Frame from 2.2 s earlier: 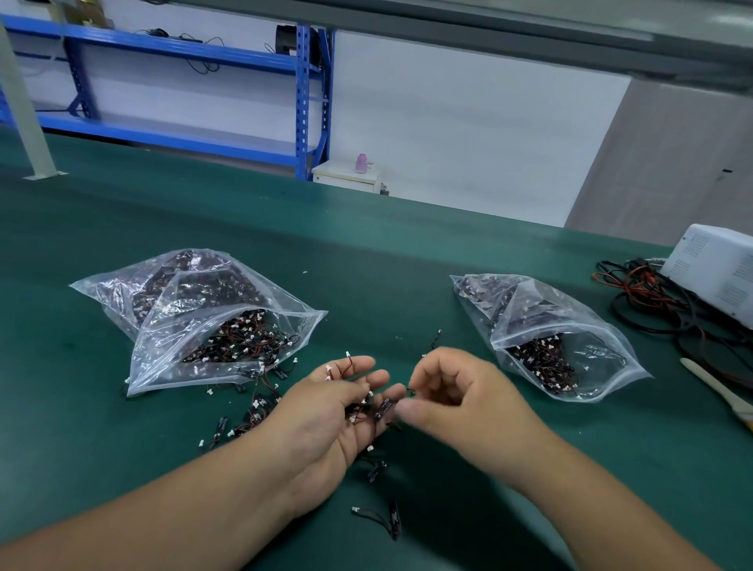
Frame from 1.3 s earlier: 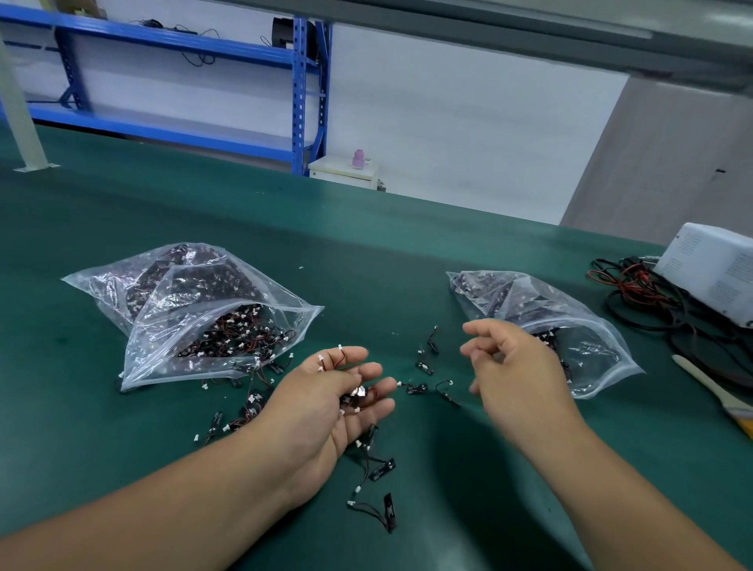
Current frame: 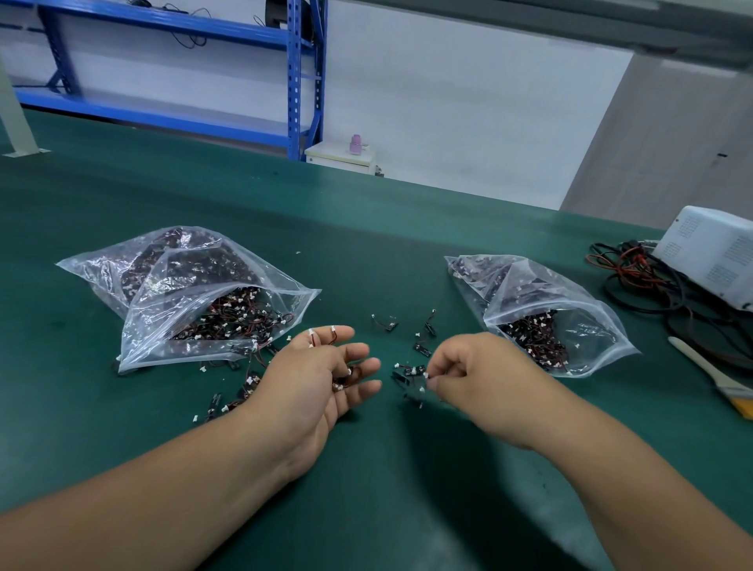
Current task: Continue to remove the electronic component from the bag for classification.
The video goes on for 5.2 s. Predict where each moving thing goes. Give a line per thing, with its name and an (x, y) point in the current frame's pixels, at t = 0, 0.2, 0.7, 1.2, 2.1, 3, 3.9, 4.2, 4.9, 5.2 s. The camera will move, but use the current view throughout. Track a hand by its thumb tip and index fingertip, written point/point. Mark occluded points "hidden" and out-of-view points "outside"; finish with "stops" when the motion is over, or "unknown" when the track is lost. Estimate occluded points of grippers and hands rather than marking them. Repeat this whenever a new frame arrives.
handful of black wired components: (344, 377) (347, 375) (365, 380) (372, 406) (367, 398) (359, 390) stops
small cluster of wired components: (412, 367) (412, 367) (412, 367) (412, 367) (412, 367) (412, 367) (413, 370) (398, 347) (394, 341) (438, 333)
left hand: (341, 373)/(354, 335) (339, 379)/(355, 338) (379, 364)/(384, 352) (410, 383)/(419, 375) (395, 358)/(402, 361) (376, 350)/(394, 354) stops
right hand: (429, 382)/(436, 392) (445, 375)/(446, 388) (416, 364)/(418, 359) (399, 370)/(388, 364) (416, 352)/(419, 351) (449, 352)/(436, 353) (389, 392)/(411, 326) (377, 365)/(412, 300) (392, 338)/(414, 357) (429, 351)/(453, 369)

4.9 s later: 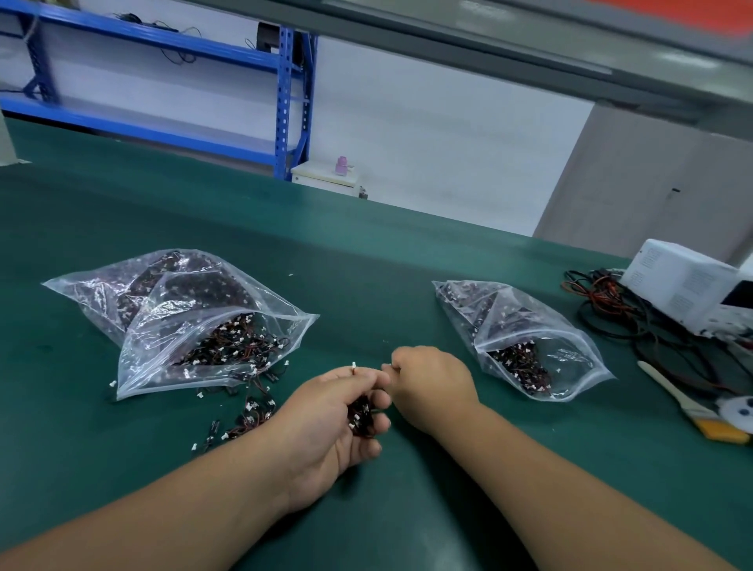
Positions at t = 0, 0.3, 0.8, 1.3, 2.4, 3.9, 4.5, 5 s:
handful of black wired components: (361, 416) (361, 416) (362, 416) (363, 417) (389, 388) (392, 389) (386, 387) (380, 379)
small cluster of wired components: (398, 370) (438, 363) (508, 350) hidden hidden hidden hidden hidden
left hand: (376, 374)/(391, 379) (377, 376)/(392, 381) (378, 379)/(393, 382) (377, 370)/(392, 384) (384, 370)/(409, 390) (392, 395)/(388, 383) (391, 395)/(382, 381) (388, 385)/(383, 381)
right hand: (385, 362)/(408, 381) (424, 377)/(447, 395) (514, 329)/(509, 333) (515, 300)/(513, 290) (393, 398)/(385, 390) (427, 374)/(431, 366) (429, 380)/(420, 364) (438, 381)/(426, 356)

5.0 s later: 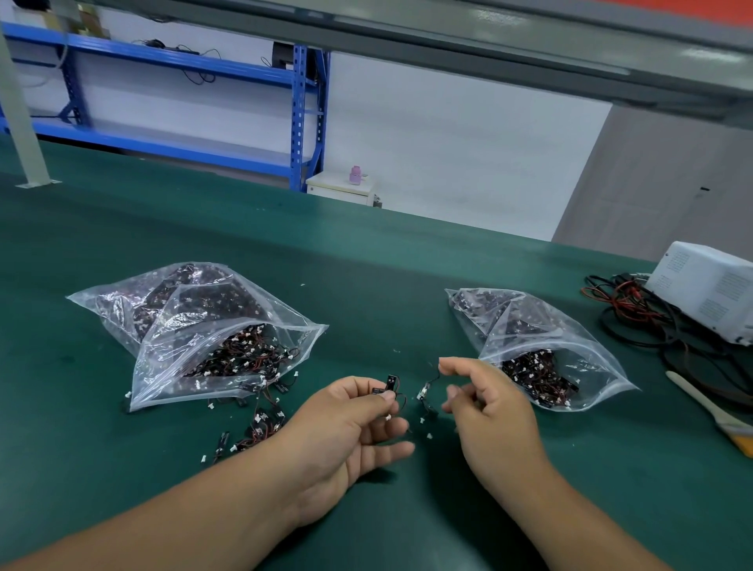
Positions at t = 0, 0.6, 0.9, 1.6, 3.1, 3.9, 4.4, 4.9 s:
pile of black wired components: (253, 432) (253, 432) (253, 432) (253, 432) hidden (283, 498) (293, 520) (276, 520)
left hand: (397, 397)/(392, 393) (393, 391)/(389, 390) (396, 392)/(390, 391) (403, 397)/(403, 397) (331, 402)/(297, 371) (353, 431)/(300, 391) (353, 499)/(341, 448) (362, 413)/(347, 418)
right hand: (450, 393)/(436, 367) (406, 428)/(423, 385) (423, 413)/(436, 422) (424, 389)/(416, 381) (461, 387)/(449, 401) (441, 402)/(434, 402) (441, 401)/(432, 401) (437, 403)/(429, 407)

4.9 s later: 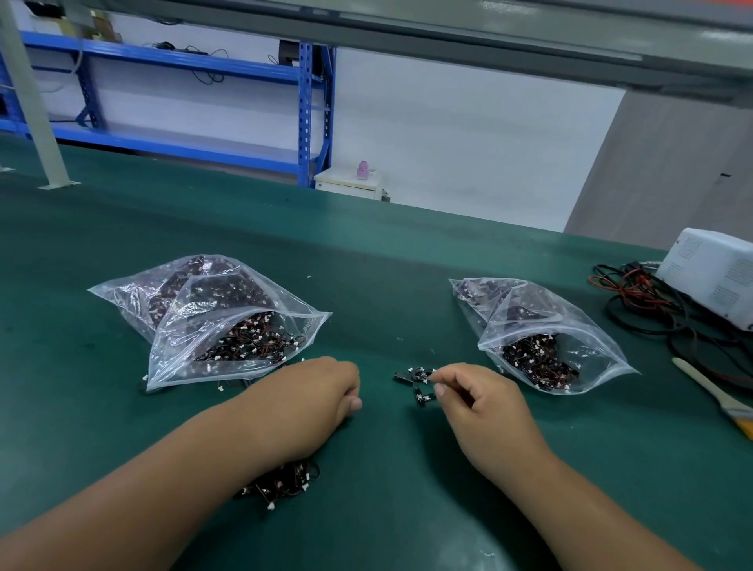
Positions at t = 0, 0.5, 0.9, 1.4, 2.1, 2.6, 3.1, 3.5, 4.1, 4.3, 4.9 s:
left hand: (364, 395)/(349, 400) (399, 393)/(401, 395) (395, 431)/(394, 412) (314, 483)/(319, 435) (370, 425)/(369, 412) (375, 409)/(374, 412) (392, 416)/(397, 416) (381, 420)/(386, 415) (401, 384)/(397, 382) (401, 384)/(400, 379) (355, 450)/(348, 439)
right hand: (436, 386)/(428, 390) (399, 398)/(403, 401) (450, 357)/(439, 371) (373, 456)/(395, 448) (411, 446)/(433, 447) (424, 392)/(434, 396) (396, 407)/(407, 417) (436, 369)/(435, 384) (391, 417)/(388, 409) (392, 414)/(399, 429) (449, 379)/(437, 367)

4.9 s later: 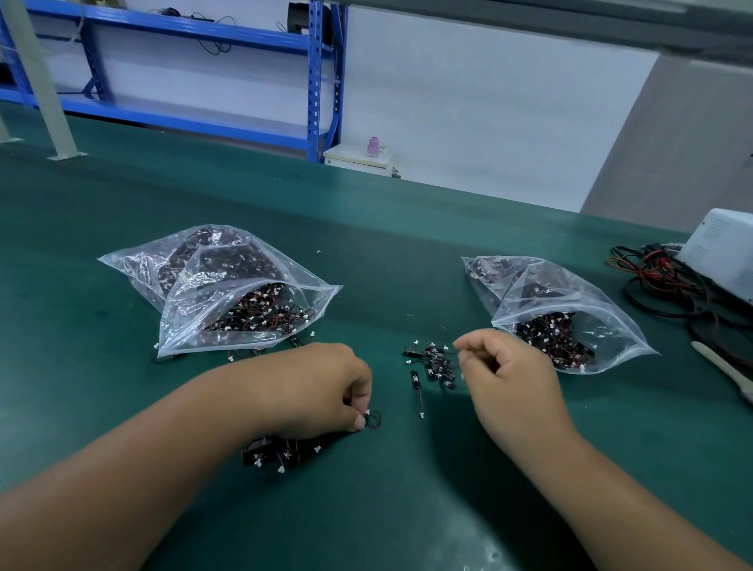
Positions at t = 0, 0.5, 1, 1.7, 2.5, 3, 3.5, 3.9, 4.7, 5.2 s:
small cluster of wired components: (432, 365) (432, 365) (432, 365) (405, 358) (525, 323) (525, 321) hidden hidden hidden hidden
left hand: (365, 422)/(358, 411) (388, 403)/(390, 360) (346, 416)/(334, 410) (353, 416)/(341, 409) (354, 414)/(342, 409) (340, 416)/(342, 415) (314, 267)/(320, 274) (286, 307)/(291, 303) (309, 319)/(290, 304) (319, 303)/(307, 308)
right hand: (461, 355)/(450, 342) (423, 368)/(432, 384) (443, 357)/(440, 333) (395, 352)/(412, 358) (547, 313)/(552, 328) (539, 325)/(527, 311) (219, 489)/(257, 376) (286, 396)/(310, 390) (337, 385)/(376, 388) (335, 390)/(367, 398)

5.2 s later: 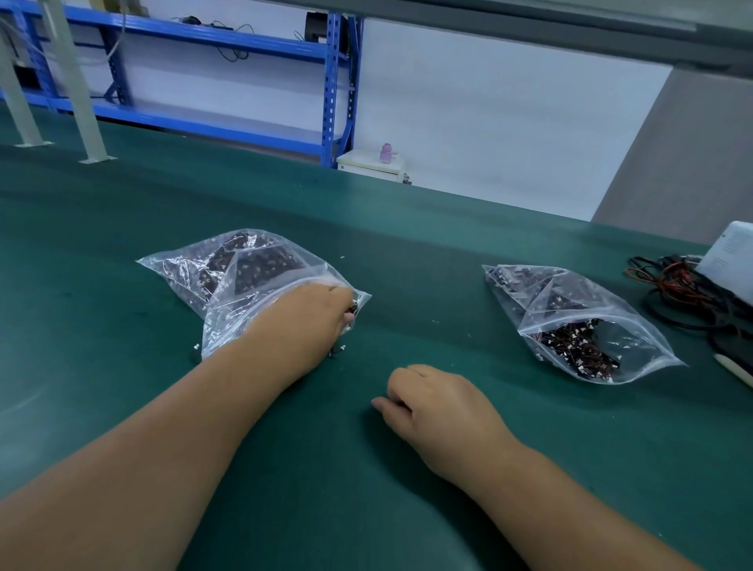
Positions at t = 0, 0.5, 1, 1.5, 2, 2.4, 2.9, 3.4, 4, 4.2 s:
pile of black wired components: hidden (445, 385) (418, 388) (389, 397) (389, 397) (389, 397) (382, 404) (345, 380) (461, 348) (488, 313)
clump of red-black wired components: (351, 310) (391, 339) (407, 379) hidden hidden hidden hidden hidden hidden hidden
left hand: (351, 309)/(340, 313) (402, 326)/(390, 338) (430, 333)/(418, 355) (373, 293)/(384, 311) (332, 335)/(363, 323) (302, 337)/(320, 341) (359, 376)/(373, 377) (345, 315)/(369, 304) (388, 306)/(404, 317) (397, 315)/(454, 357)
right hand: (371, 394)/(401, 402) (432, 330)/(452, 361) (438, 324)/(421, 345) (430, 343)/(408, 339) (383, 400)/(389, 353) (362, 450)/(374, 348) (339, 452)/(369, 342) (317, 381)/(333, 367) (430, 343)/(443, 356) (442, 300)/(448, 321)

